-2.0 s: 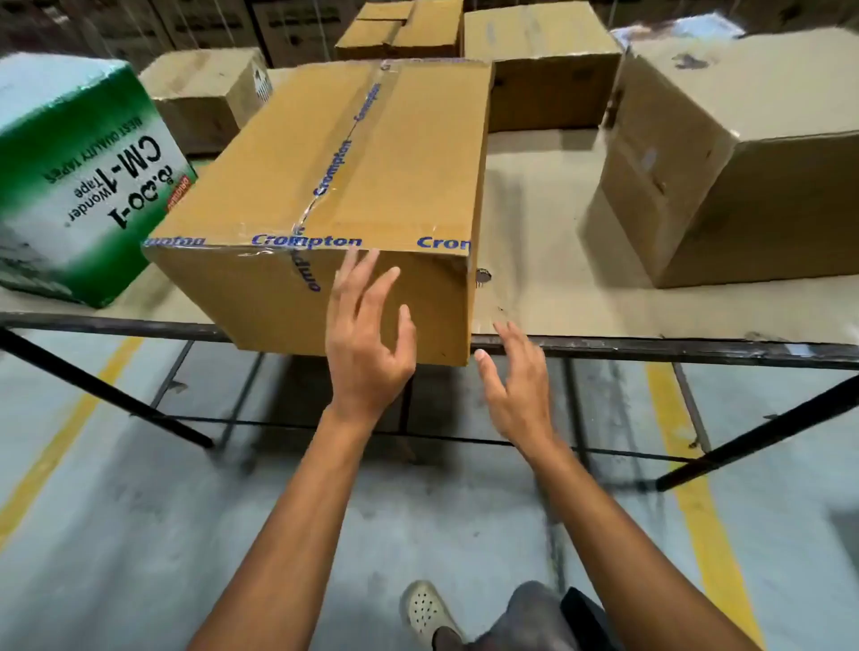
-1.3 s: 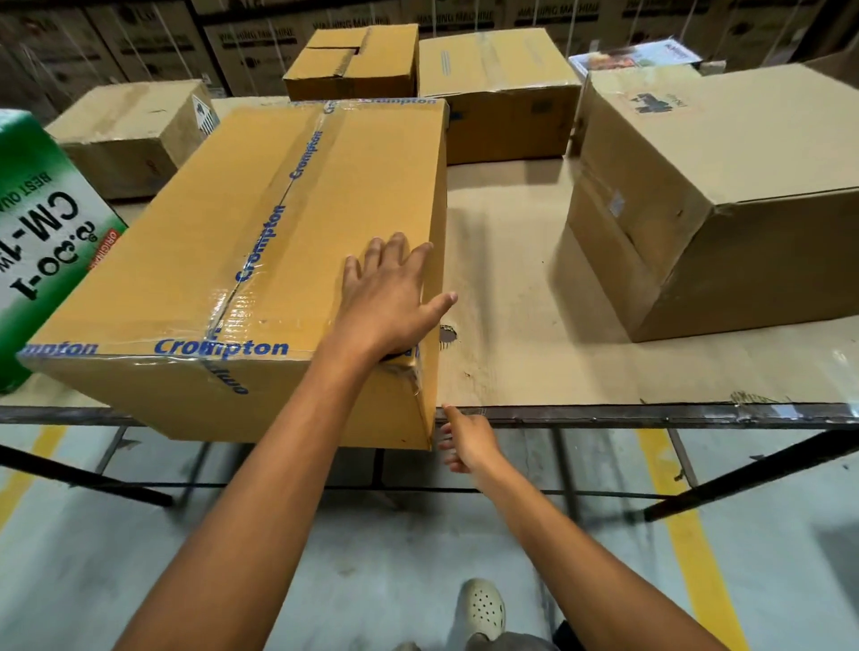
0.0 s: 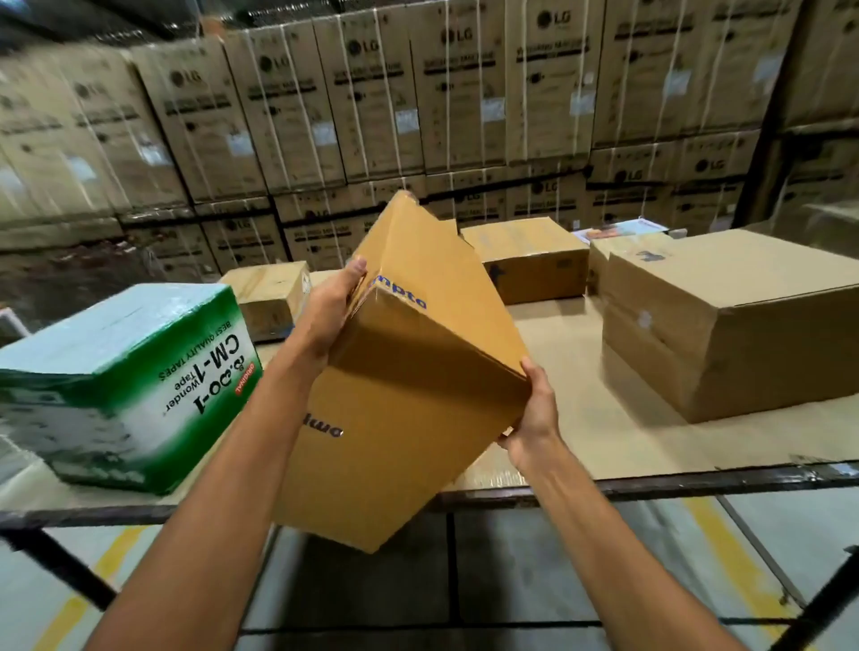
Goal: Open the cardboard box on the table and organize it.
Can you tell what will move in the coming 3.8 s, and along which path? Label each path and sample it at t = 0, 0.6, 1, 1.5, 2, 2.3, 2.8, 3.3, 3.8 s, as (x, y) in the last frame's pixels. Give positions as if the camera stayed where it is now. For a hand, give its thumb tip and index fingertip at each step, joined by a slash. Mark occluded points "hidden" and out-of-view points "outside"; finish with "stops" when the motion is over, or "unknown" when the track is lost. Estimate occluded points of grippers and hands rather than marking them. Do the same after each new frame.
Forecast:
large yellow-brown Crompton cardboard box: (403, 369) (413, 365) (452, 365) (456, 382) (458, 377) (454, 372) (448, 369) (453, 383) (453, 378)
left hand: (365, 258)/(387, 284) (307, 287)/(332, 290) (338, 371)/(358, 365) (341, 395)/(363, 408) (353, 378)/(346, 370) (463, 399)/(468, 358) (269, 318)/(252, 287) (248, 451)/(248, 462) (350, 378)/(332, 360)
right hand: (519, 360)/(503, 368) (483, 254)/(476, 283) (424, 310)/(446, 250) (376, 465)/(378, 388) (442, 371)/(449, 353) (457, 377)/(462, 358) (449, 377)/(454, 353) (454, 377)/(456, 354) (449, 372)/(459, 348)

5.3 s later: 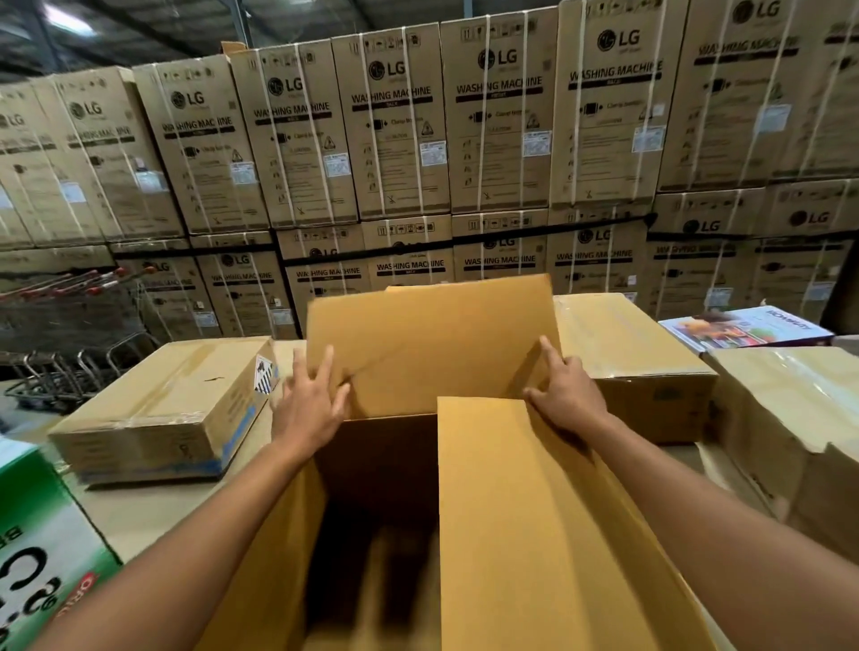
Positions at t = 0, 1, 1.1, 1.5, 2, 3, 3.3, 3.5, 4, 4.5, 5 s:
large yellow-brown Crompton cardboard box: (450, 517) (406, 616) (399, 647) outside outside hidden outside outside outside hidden hidden
left hand: (347, 386)/(326, 351) (308, 458)/(292, 438) (295, 483)/(281, 432) (190, 647)/(186, 552) outside unknown
right hand: (523, 387)/(545, 337) (500, 447)/(519, 429) (497, 474)/(521, 449) outside/(498, 601) outside unknown

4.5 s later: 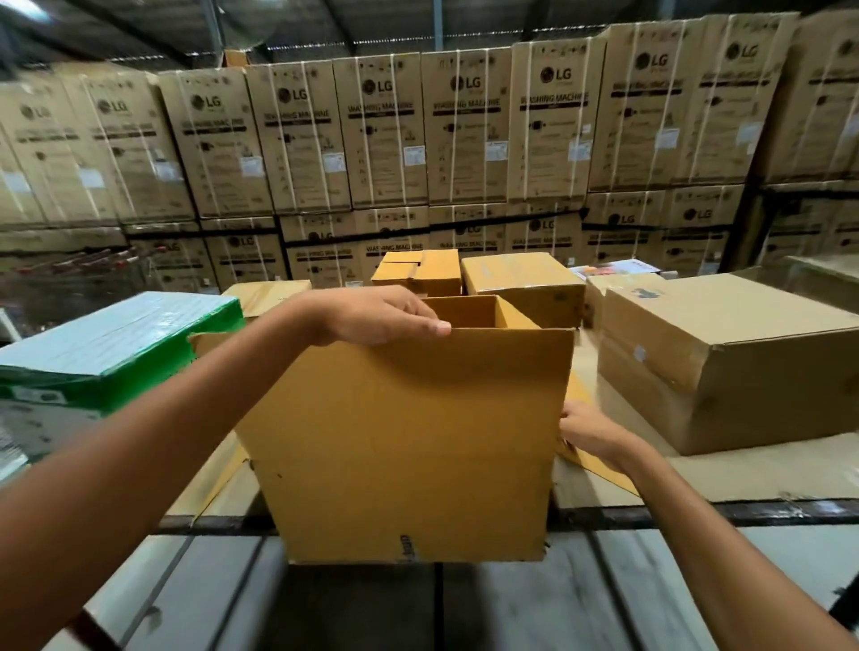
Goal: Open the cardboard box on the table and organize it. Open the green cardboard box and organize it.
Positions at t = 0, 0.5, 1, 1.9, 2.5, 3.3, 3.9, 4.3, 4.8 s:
large yellow-brown Crompton cardboard box: (403, 430) (422, 440) (422, 420) (198, 402) stops
left hand: (446, 322)/(450, 351) (425, 482)/(412, 451) (438, 467)/(421, 441) outside/(199, 555) outside outside outside (68, 343)/(88, 316) (66, 359)/(105, 345)
right hand: (528, 424)/(525, 433) (509, 461)/(515, 448) (519, 452)/(529, 452) outside/(344, 571) outside outside outside/(40, 326) (130, 326)/(176, 325) (160, 426)/(146, 434)

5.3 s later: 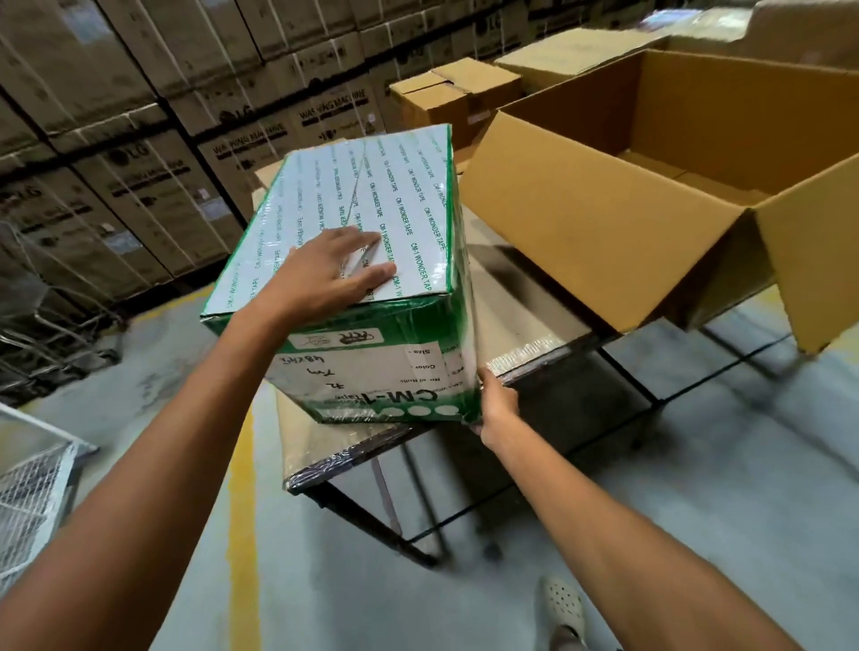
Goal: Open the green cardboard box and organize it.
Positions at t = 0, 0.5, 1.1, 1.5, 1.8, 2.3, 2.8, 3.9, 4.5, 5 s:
green and white CM-1 tape box: (356, 282) (347, 285) (369, 292) (365, 280) (331, 298) (336, 302) (349, 299) (343, 298) (345, 303) (332, 303)
left hand: (393, 263)/(379, 233) (251, 208)/(280, 234) (228, 283)/(271, 286) (238, 326)/(266, 322) (187, 246)/(218, 256) (186, 280)/(225, 304) (235, 242)/(239, 224) (263, 285)/(245, 262) (311, 264)/(312, 261) (47, 197)/(71, 204)
right hand: (473, 364)/(473, 382) (454, 311)/(456, 329) (410, 193)/(420, 198) (326, 149)/(358, 141) (279, 224)/(286, 210) (278, 264)/(296, 235) (325, 228)/(370, 197) (344, 239)/(355, 242) (331, 243)/(366, 218) (322, 246)/(363, 217)

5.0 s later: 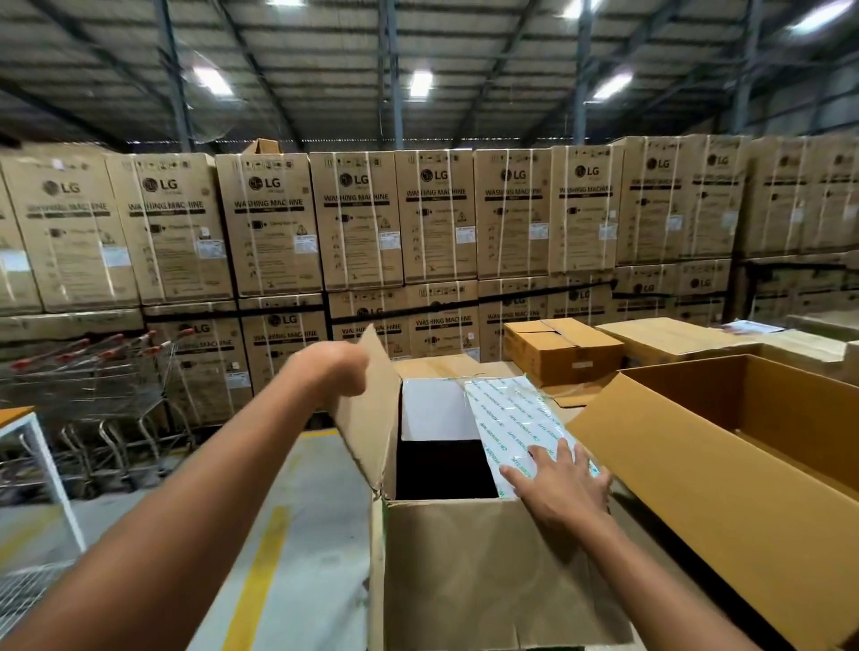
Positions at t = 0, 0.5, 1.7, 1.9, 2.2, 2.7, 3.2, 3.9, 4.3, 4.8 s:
green and white CM-1 tape box: (476, 510) (486, 513) (483, 505) (472, 506) (464, 497) (455, 476) (453, 451) (456, 485) (477, 528) (504, 507)
left hand: (344, 378)/(345, 383) (397, 471)/(402, 464) (397, 471)/(387, 433) (420, 450)/(407, 414) (447, 453)/(442, 382) (434, 405)/(444, 378) (428, 347)/(415, 315) (412, 403)/(402, 385) (404, 445)/(405, 442) (437, 481)/(436, 483)
right hand: (506, 461)/(533, 443) (493, 463)/(532, 446) (594, 458)/(583, 464) (561, 434)/(560, 419) (510, 439)/(511, 389) (499, 411)/(481, 384) (496, 348)/(500, 317) (516, 390)/(526, 378) (540, 431)/(555, 417) (580, 465)/(593, 458)

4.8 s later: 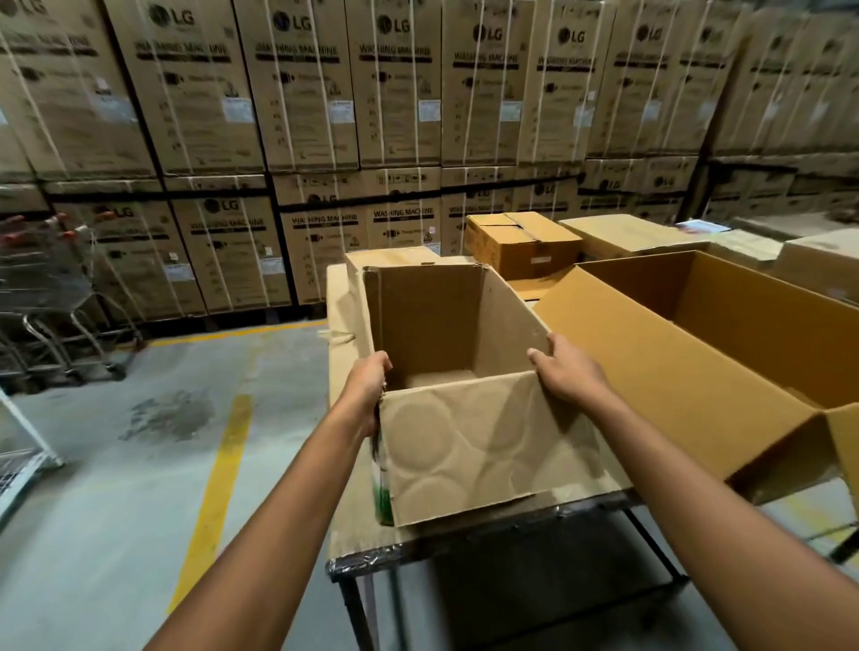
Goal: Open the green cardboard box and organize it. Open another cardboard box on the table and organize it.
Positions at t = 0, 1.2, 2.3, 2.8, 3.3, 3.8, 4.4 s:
green and white CM-1 tape box: (456, 389) (361, 281) stops
small taped brown box with hazard label: (389, 260) (389, 260) (389, 260) (389, 260) (382, 273) (398, 285) (380, 271)
left hand: (390, 365)/(388, 368) (69, 600)/(61, 556) (201, 315)/(197, 299) (282, 254)/(288, 241) (362, 241)/(367, 232) (388, 250)/(387, 253) (366, 266)/(379, 264)
right hand: (530, 349)/(543, 343) (130, 571)/(185, 512) (225, 313)/(255, 300) (291, 256)/(320, 249) (390, 261)/(412, 257) (387, 279)/(410, 285) (360, 267)/(368, 275)

